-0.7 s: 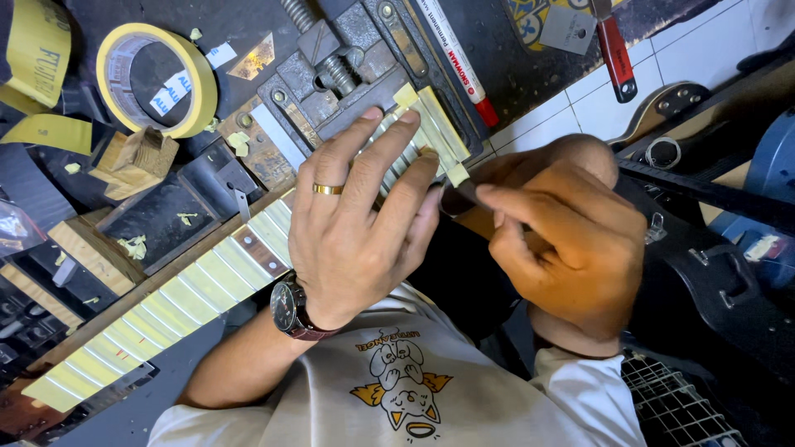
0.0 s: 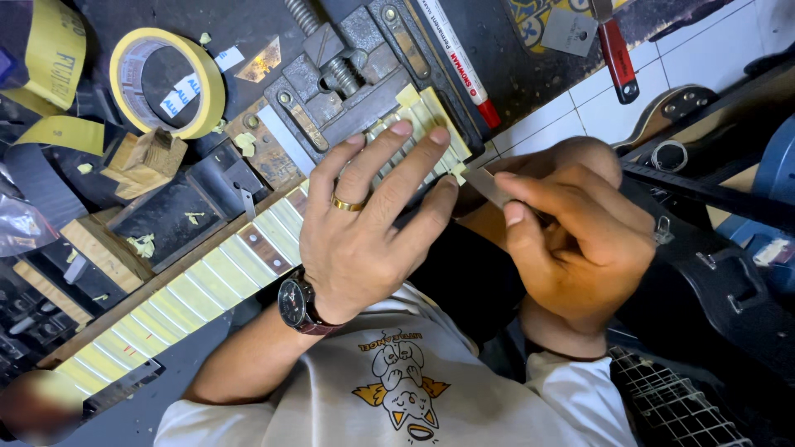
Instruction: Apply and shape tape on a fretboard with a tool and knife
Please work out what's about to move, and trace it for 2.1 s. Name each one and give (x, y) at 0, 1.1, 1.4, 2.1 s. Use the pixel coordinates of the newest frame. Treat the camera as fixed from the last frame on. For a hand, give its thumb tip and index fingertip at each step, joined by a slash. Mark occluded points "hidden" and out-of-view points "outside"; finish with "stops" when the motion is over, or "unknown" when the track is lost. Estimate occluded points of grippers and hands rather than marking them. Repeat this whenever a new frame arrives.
small metal knife blade: (488, 187) (517, 193) (524, 199) (513, 195)
thin strip of yellow masking tape: hidden hidden (376, 90) (386, 110)
left hand: (441, 175)/(447, 190) (387, 153)/(396, 168) (322, 71)/(339, 85) (375, 112)/(364, 108)
right hand: (519, 193)/(506, 173) (538, 201)/(537, 179) (547, 203)/(543, 187) (536, 204)/(531, 191)

